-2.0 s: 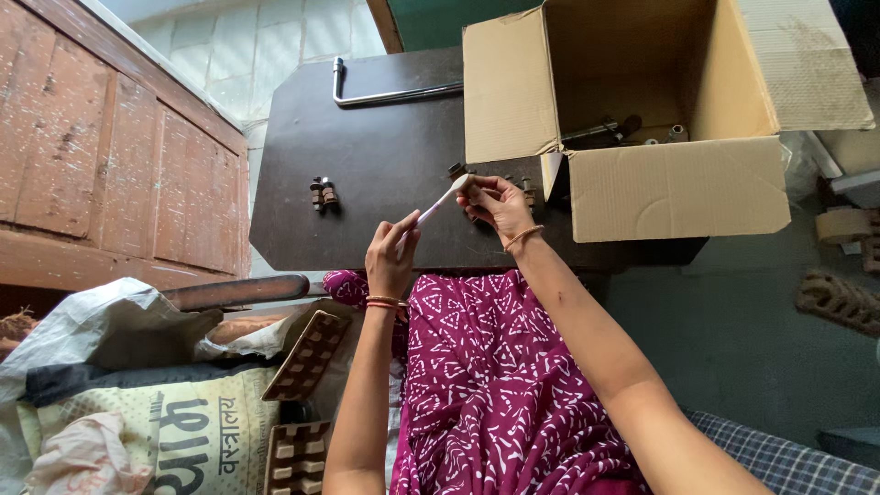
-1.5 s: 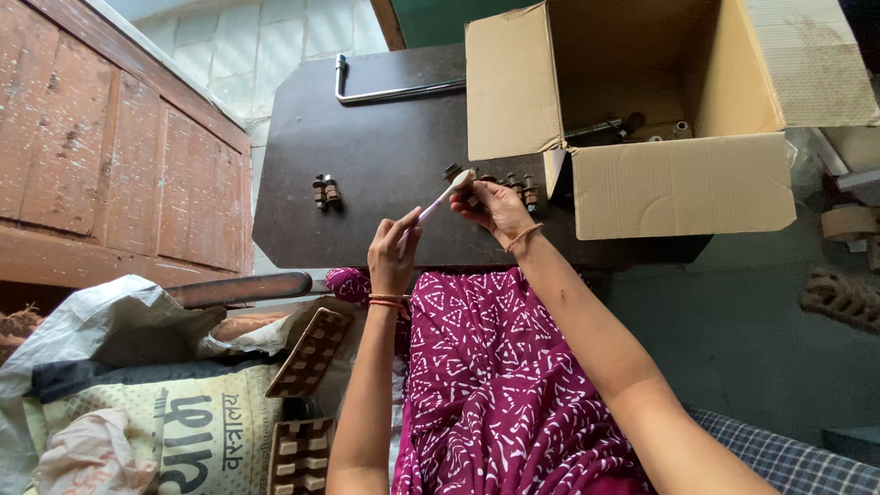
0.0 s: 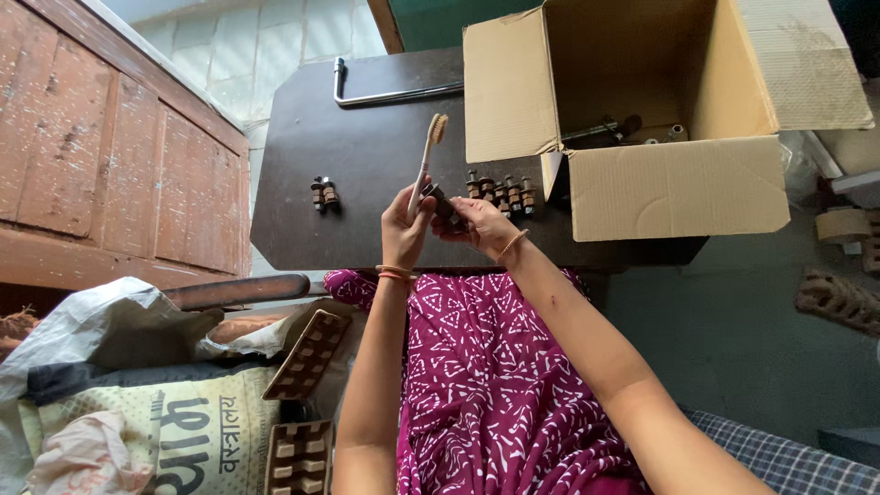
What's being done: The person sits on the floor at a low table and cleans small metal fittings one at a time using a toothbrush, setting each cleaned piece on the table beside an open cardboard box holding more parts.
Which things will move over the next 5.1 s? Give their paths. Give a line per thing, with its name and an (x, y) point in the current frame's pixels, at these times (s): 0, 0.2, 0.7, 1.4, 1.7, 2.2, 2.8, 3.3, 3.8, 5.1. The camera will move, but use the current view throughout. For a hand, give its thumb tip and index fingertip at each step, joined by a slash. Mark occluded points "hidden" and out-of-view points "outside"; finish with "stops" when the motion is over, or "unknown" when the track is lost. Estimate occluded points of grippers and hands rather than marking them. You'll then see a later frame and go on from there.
white and lilac toothbrush: (424, 168) (423, 169) (423, 171) (441, 206) (439, 211) (430, 218) (444, 214) (434, 219) (450, 212) (448, 215)
dark cylindrical metal fitting: (445, 206) (441, 209) (440, 203) (460, 191) (462, 189) (473, 182) (465, 195) (482, 179) (475, 185) (483, 187)
left hand: (434, 199)/(428, 178) (434, 201)/(425, 184) (426, 199)/(411, 182) (422, 224)/(430, 207) (422, 232)/(428, 211) (415, 238)/(421, 218) (428, 235)/(432, 213) (418, 241)/(421, 219) (433, 235)/(438, 213) (430, 238)/(437, 217)
right hand: (453, 198)/(438, 210) (458, 198)/(441, 206) (452, 206)/(442, 200) (470, 192)/(464, 190) (474, 191)/(467, 186) (483, 184)/(473, 179) (475, 196)/(466, 197) (495, 179)/(482, 179) (487, 185)/(474, 185) (481, 193)/(490, 167)

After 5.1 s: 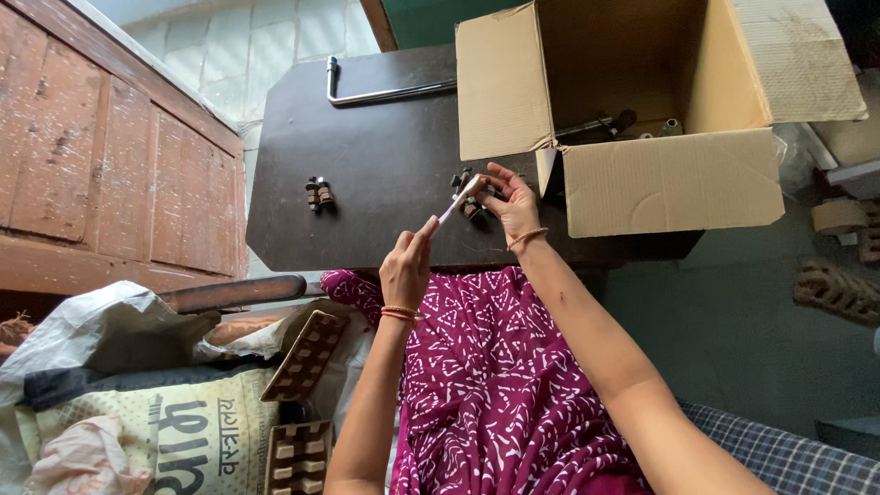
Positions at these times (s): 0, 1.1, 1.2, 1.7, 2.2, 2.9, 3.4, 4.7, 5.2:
white and lilac toothbrush: (445, 214) (441, 206) (439, 210) (443, 217) (446, 213) (450, 210) (449, 208) (455, 169) (457, 166)
dark cylindrical metal fitting: (480, 186) (476, 183) (479, 184) (480, 182) (479, 187) (483, 183) (488, 181) (462, 189) (450, 195)
left hand: (427, 237)/(434, 216) (427, 230)/(429, 207) (424, 236)/(426, 213) (425, 243)/(429, 220) (428, 237)/(432, 216) (433, 236)/(436, 213) (430, 237)/(433, 214) (448, 200)/(440, 185) (452, 197)/(441, 184)
right hand: (478, 192)/(487, 166) (487, 183)/(482, 180) (489, 183)/(485, 180) (492, 182)/(489, 178) (486, 184)/(478, 177) (488, 184)/(485, 173) (497, 174)/(489, 170) (469, 195)/(464, 177) (461, 199)/(452, 183)

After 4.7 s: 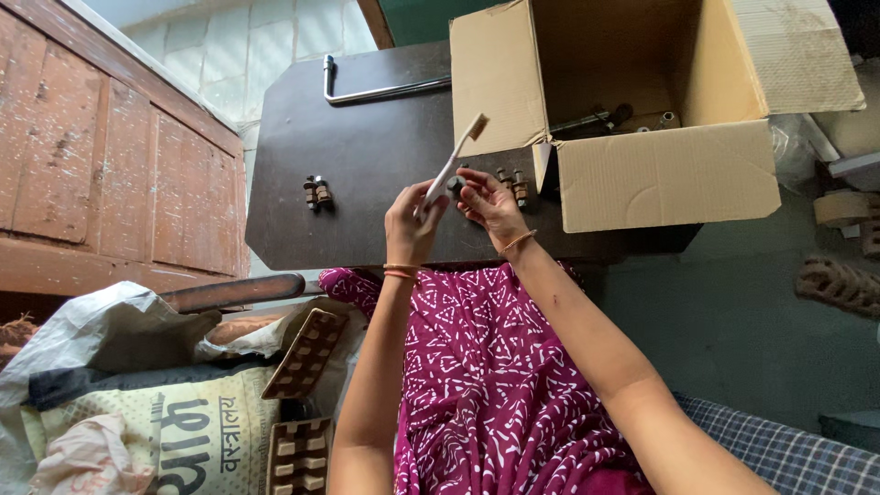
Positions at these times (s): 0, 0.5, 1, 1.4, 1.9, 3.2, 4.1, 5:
white and lilac toothbrush: (450, 166) (451, 164) (445, 158) (438, 163) (447, 202) (456, 208) (449, 204) (443, 207)
dark cylindrical metal fitting: (458, 187) (446, 192) (440, 193) (455, 188) (470, 183) (489, 179) (485, 183) (483, 187)
left hand: (444, 198)/(436, 183) (447, 195)/(436, 182) (442, 191)/(431, 182) (423, 193)/(420, 177) (433, 223)/(438, 201) (439, 235)/(443, 210) (432, 231)/(436, 208) (425, 230)/(431, 207)
right hand: (465, 193)/(460, 175) (456, 197)/(448, 181) (445, 208)/(438, 184) (454, 199)/(451, 184) (461, 190)/(464, 180) (482, 185)/(484, 165) (496, 177)/(477, 166) (493, 173)/(471, 171)

